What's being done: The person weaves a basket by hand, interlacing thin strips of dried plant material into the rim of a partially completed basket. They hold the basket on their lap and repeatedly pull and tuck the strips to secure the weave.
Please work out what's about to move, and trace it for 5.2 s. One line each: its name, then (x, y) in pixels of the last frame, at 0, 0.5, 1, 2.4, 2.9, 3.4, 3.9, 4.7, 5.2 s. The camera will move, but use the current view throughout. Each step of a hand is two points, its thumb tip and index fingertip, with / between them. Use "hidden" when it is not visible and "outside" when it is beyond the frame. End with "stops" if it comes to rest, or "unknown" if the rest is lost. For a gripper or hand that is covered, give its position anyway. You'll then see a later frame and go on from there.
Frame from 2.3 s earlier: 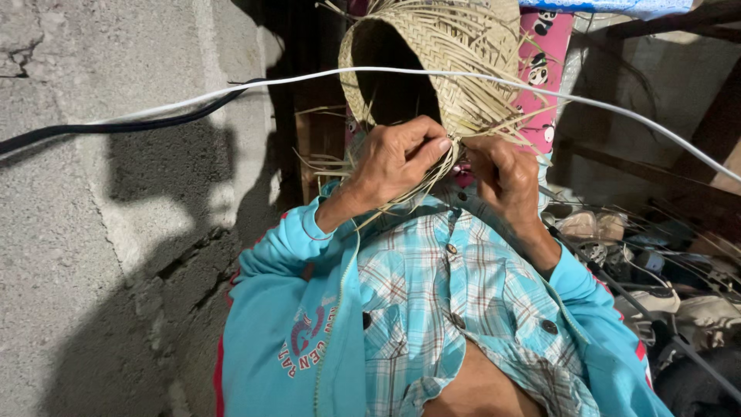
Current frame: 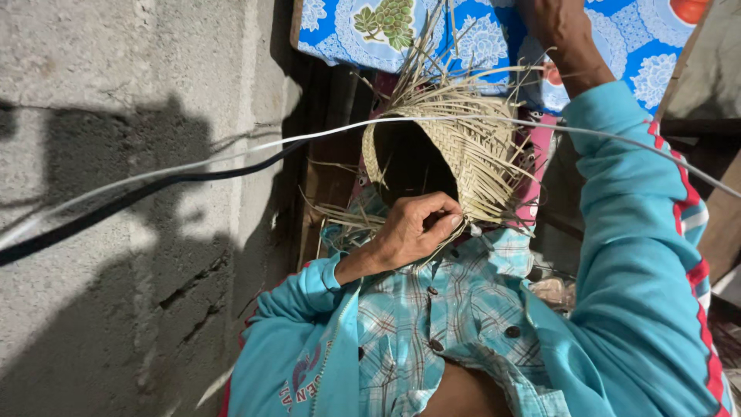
partly woven straw basket: (440, 162) (443, 161) (444, 160) (449, 176) (442, 183) stops
small knife: hidden hidden hidden (570, 63) (515, 244) (485, 241) (484, 246) (496, 304) hidden
left hand: (458, 221)/(458, 217) (461, 218)/(461, 216) (464, 220)/(463, 217) (462, 234)/(466, 232) (469, 250)/(468, 242) (479, 267)/(479, 257) (479, 264)/(482, 256) (472, 250)/(473, 248) (457, 238)/(450, 240)

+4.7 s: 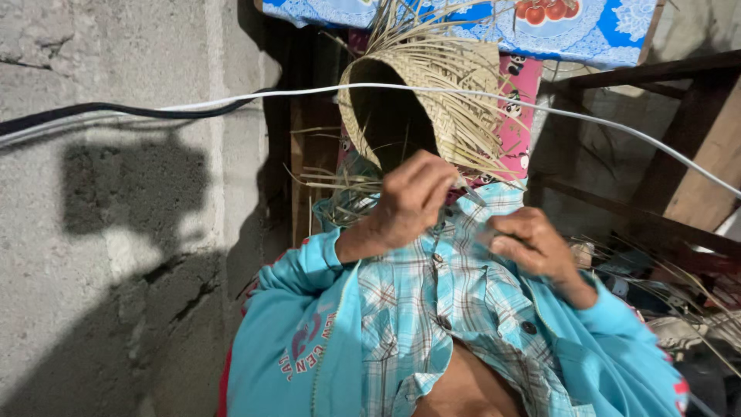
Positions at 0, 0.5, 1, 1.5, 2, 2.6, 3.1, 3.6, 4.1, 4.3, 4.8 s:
left hand: (456, 174)/(457, 171) (440, 164)/(433, 168) (440, 161)/(437, 162) (435, 158)/(436, 156) (434, 157)/(434, 155) (439, 157)/(437, 155) (443, 158)/(443, 150) (441, 158)/(438, 155) (443, 159)/(439, 158) (443, 159)/(439, 158) (454, 159)/(436, 147)

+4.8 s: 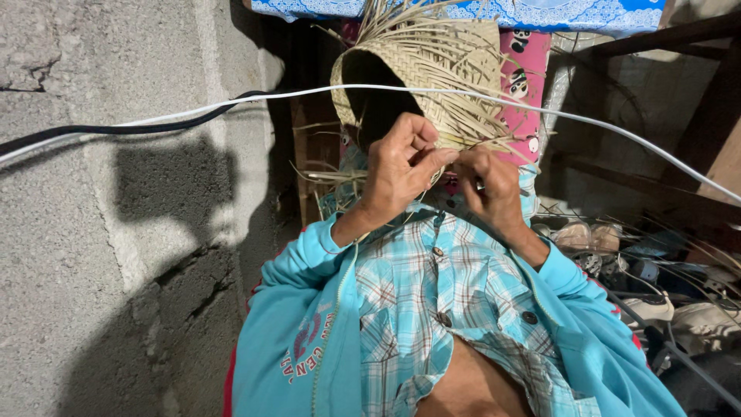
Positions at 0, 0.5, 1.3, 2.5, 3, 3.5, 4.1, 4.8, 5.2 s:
left hand: (452, 151)/(433, 139) (440, 148)/(423, 130) (432, 137)/(427, 153) (439, 145)/(426, 153) (435, 147)/(425, 157) (436, 150)/(429, 157) (438, 162)/(438, 158) (423, 157)/(418, 155) (432, 153)/(425, 151)
right hand: (461, 168)/(461, 159) (466, 170)/(455, 152) (500, 202)/(491, 172) (468, 186)/(448, 154) (460, 186)/(440, 153) (456, 176)/(448, 152) (461, 164)/(455, 148) (461, 164)/(451, 146) (454, 156)/(451, 148)

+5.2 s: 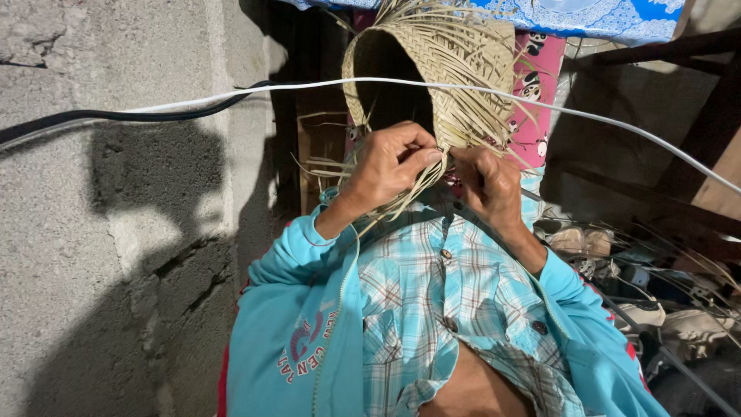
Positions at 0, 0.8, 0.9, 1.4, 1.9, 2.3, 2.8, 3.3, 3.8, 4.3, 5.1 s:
left hand: (439, 156)/(433, 154) (440, 155)/(433, 150) (438, 155)/(432, 149) (435, 155)/(430, 155) (450, 158)/(448, 150) (454, 140)/(444, 123) (448, 155)/(452, 165) (441, 148)/(424, 173) (450, 148)/(447, 155) (446, 153)/(440, 155) (444, 150)/(439, 158)
right hand: (460, 160)/(459, 152) (460, 163)/(458, 153) (459, 161)/(458, 153) (459, 164)/(456, 157) (466, 186)/(449, 157) (474, 189)/(451, 159) (497, 195)/(473, 165) (576, 217)/(569, 186) (490, 196)/(472, 171) (469, 191)/(451, 161) (470, 187)/(451, 156)

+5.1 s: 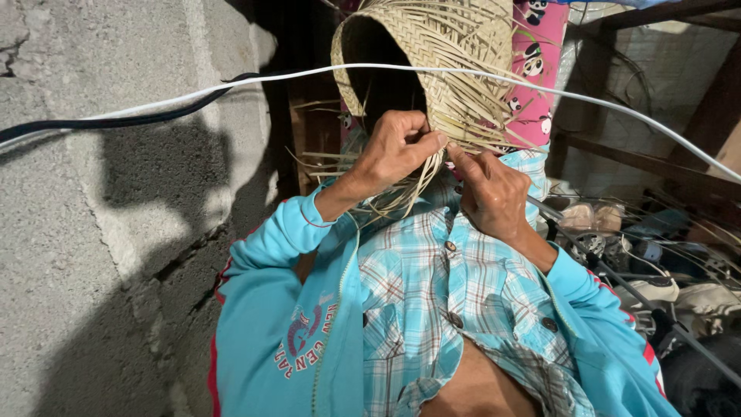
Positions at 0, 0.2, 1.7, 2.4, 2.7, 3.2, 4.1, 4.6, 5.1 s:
left hand: (444, 137)/(439, 145) (444, 134)/(445, 142) (429, 142)/(427, 133) (375, 263)/(384, 265) (398, 183)/(402, 184) (440, 145)/(438, 145) (454, 173)/(452, 170) (457, 164)/(457, 161) (457, 166)/(455, 161)
right hand: (472, 175)/(452, 143) (470, 171)/(453, 143) (471, 159)/(461, 146) (465, 153)/(466, 144) (465, 153)/(465, 143) (462, 156)/(464, 140) (499, 127)/(498, 129) unknown

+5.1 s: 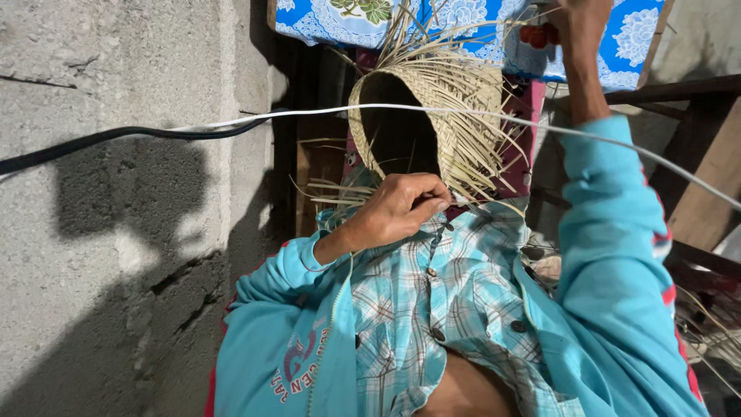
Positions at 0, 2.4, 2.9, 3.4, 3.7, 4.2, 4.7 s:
left hand: (447, 204)/(445, 200) (435, 186)/(431, 188) (434, 187)/(431, 189) (430, 183)/(427, 183) (435, 183)/(432, 184) (440, 184)/(436, 183) (449, 188)/(445, 179)
right hand: outside (557, 53)/(553, 67) (455, 206)/(456, 188) (456, 195)/(459, 188) stops

